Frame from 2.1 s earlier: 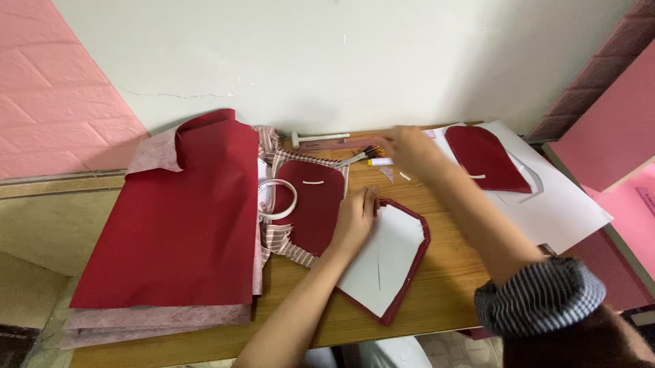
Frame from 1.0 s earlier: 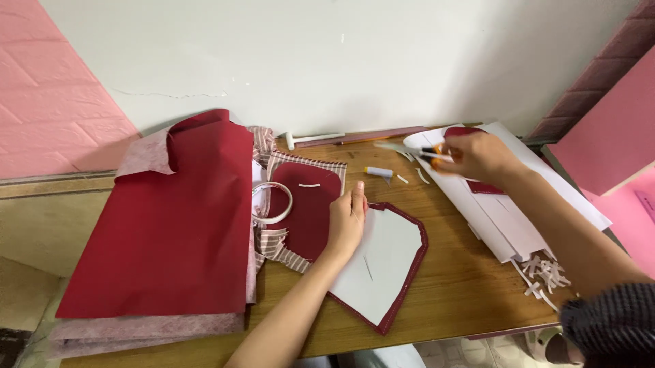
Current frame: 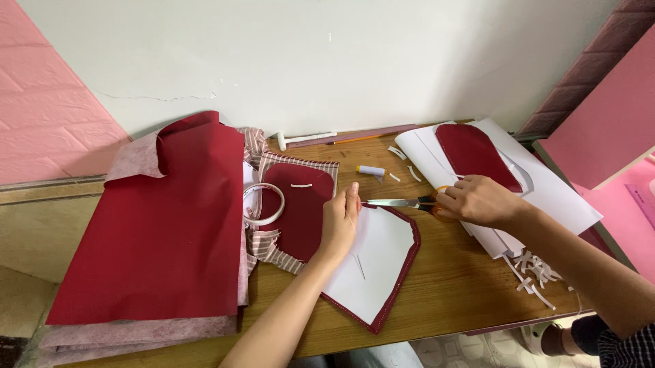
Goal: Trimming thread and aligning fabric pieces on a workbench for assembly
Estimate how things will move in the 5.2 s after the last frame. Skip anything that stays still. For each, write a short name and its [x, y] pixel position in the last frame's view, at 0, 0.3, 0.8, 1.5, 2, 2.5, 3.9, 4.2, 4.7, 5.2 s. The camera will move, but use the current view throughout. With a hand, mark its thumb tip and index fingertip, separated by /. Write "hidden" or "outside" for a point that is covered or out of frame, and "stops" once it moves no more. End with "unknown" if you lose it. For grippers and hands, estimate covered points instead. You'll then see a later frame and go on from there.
orange-handled scissors: [417, 203] [416, 204] [421, 198] [396, 176] stops
sewing needle: [361, 268] [363, 267] [364, 265] [353, 251] [382, 191] [379, 191] [381, 200] hidden hidden hidden
short white thread: [351, 252] [353, 262] [355, 262] [366, 198] [389, 177] [398, 178] [383, 200] [400, 187] [451, 186] [499, 185]
left hand: [354, 184]/[357, 211] [353, 185]/[356, 209] [353, 183]/[355, 210] [349, 181]/[364, 207] [374, 198]/[382, 188] [369, 203]/[380, 194] [379, 203]/[380, 184] [373, 200]/[375, 184] [361, 195]/[363, 185] [362, 193]/[366, 197]
right hand: [435, 211]/[444, 200] [435, 210]/[444, 202] [432, 210]/[443, 200] [406, 186]/[414, 184] [402, 164]/[402, 162] [447, 136]/[440, 137] [386, 204]/[390, 199] [434, 158]/[434, 156] [557, 141]/[581, 155] [571, 127]/[577, 160]

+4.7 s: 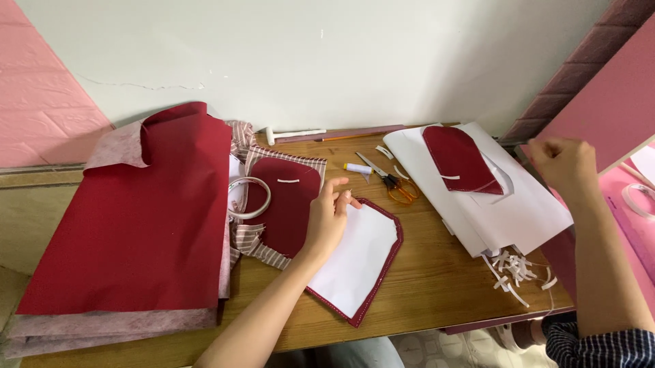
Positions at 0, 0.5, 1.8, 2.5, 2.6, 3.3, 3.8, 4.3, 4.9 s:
white thread spool with yellow end: [357, 169] [357, 169] [355, 162] [351, 173] [352, 176] [354, 155] [288, 187] [260, 200] [260, 200]
short white thread: [435, 187] [481, 187] stops
long white thread: hidden hidden hidden hidden hidden [321, 159] [192, 162] [253, 182] [337, 167]
left hand: [347, 193]/[349, 183] [348, 190]/[351, 195] [331, 175]/[326, 176] [338, 176]/[337, 174] [339, 177]/[339, 177] [302, 165]/[301, 161] [116, 145]/[115, 142] [262, 150]/[264, 150] [330, 174]/[330, 168]
right hand: [536, 146]/[558, 161] [550, 134]/[555, 166] [351, 170]/[359, 158] [347, 182]/[351, 168] [346, 184]/[349, 171] [365, 158]/[362, 153] [299, 188]/[298, 176] [263, 168]/[252, 142] [342, 168]/[342, 169]

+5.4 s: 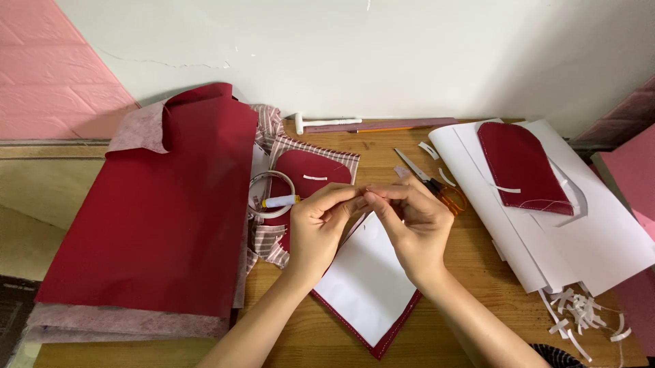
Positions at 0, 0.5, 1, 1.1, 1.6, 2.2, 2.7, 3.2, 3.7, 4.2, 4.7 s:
white thread spool with yellow end: [280, 201] [280, 201] [280, 201] [280, 201] [280, 201] [280, 201] [280, 201] [278, 223] [282, 253] hidden hidden
sewing needle: [364, 190] hidden hidden hidden hidden hidden [358, 186] [282, 131] [235, 107] [154, 69] outside
long white thread: [363, 192] [364, 193] [365, 194] [366, 193] [362, 193] [360, 192] [370, 184] [319, 169] [257, 182] [232, 167] [185, 140]
left hand: [364, 197]/[367, 193] [368, 202]/[376, 198] [358, 198]/[368, 195] [352, 197]/[370, 195] [353, 196]/[366, 197] [356, 197]/[365, 197] [349, 194]/[357, 193] [280, 137]/[278, 134] [218, 104]/[228, 104] [140, 75]/[145, 88] outside
right hand: [364, 194]/[368, 191] [367, 198]/[369, 198] [368, 200]/[371, 201] [368, 201]/[370, 202] [366, 199]/[367, 196] [364, 197]/[365, 191] [392, 175]/[384, 176] [354, 201]/[351, 198] [299, 268]/[301, 262] [280, 272]/[276, 264] [268, 191]/[249, 189]

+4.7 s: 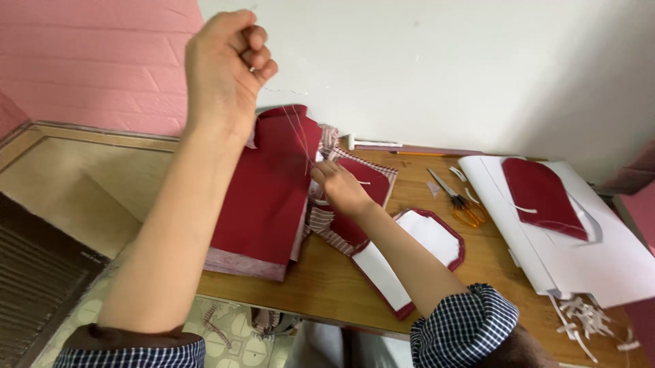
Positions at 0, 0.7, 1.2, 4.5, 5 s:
orange-handled scissors: [453, 196] [453, 196] [453, 196] [348, 196] [449, 192]
sewing needle: [254, 11] [288, 42] [282, 46] hidden hidden
long white thread: [295, 125] [293, 143] [288, 141] [216, 183] [234, 179]
left hand: [253, 22]/[249, 28] [286, 48]/[271, 59] [274, 51]/[264, 61] [21, 106]/[1, 126] unknown
right hand: [327, 183]/[314, 178] [329, 137]/[324, 130] [332, 140]/[327, 137] [368, 210]/[375, 206] [454, 208]/[468, 206]

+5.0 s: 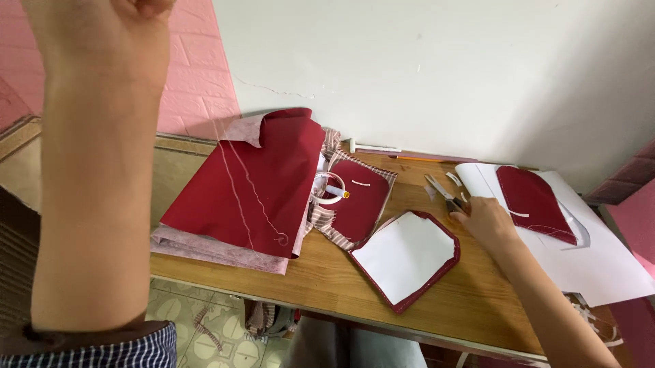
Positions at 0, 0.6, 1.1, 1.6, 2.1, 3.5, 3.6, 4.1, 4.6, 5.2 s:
long white thread: [247, 176] [279, 169] [330, 167] [429, 187] [415, 195] [418, 200] [418, 200] [416, 195] stops
right hand: [454, 216]/[467, 214] [283, 235]/[267, 228] [427, 196]/[415, 203] [431, 188]/[426, 199] [425, 199]/[418, 208] [421, 202]/[418, 213] [421, 202]/[417, 215] [422, 195]/[412, 214] [416, 203]/[416, 199] [416, 203]/[415, 203]

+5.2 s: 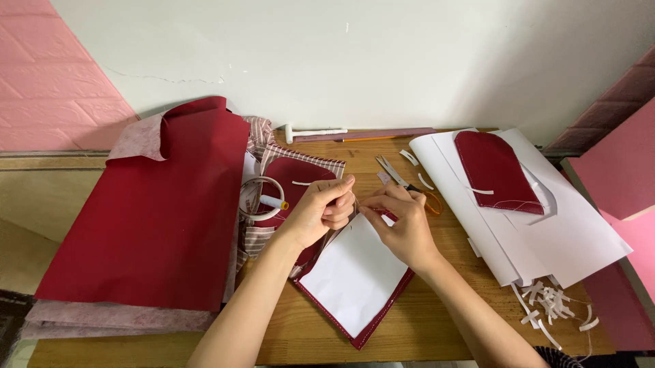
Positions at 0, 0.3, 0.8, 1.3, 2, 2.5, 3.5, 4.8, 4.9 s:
long white thread: [356, 200] [353, 204] [352, 202] [356, 190] [359, 182] [392, 198] [374, 196] [415, 152] [413, 153]
left hand: [354, 177]/[340, 203] [347, 172]/[336, 201] [343, 170]/[330, 201] [344, 170]/[330, 200] [329, 157]/[324, 187] [390, 222]/[381, 240] [359, 185]/[361, 199] [292, 149]/[284, 172] [273, 148]/[259, 177]
right hand: [361, 210]/[361, 209] [359, 216]/[358, 217] [359, 214]/[354, 214] [376, 196]/[365, 189] [385, 198]/[382, 201] [403, 178]/[393, 180] [382, 201]/[393, 204] [528, 155]/[542, 152] [549, 155]/[562, 154]

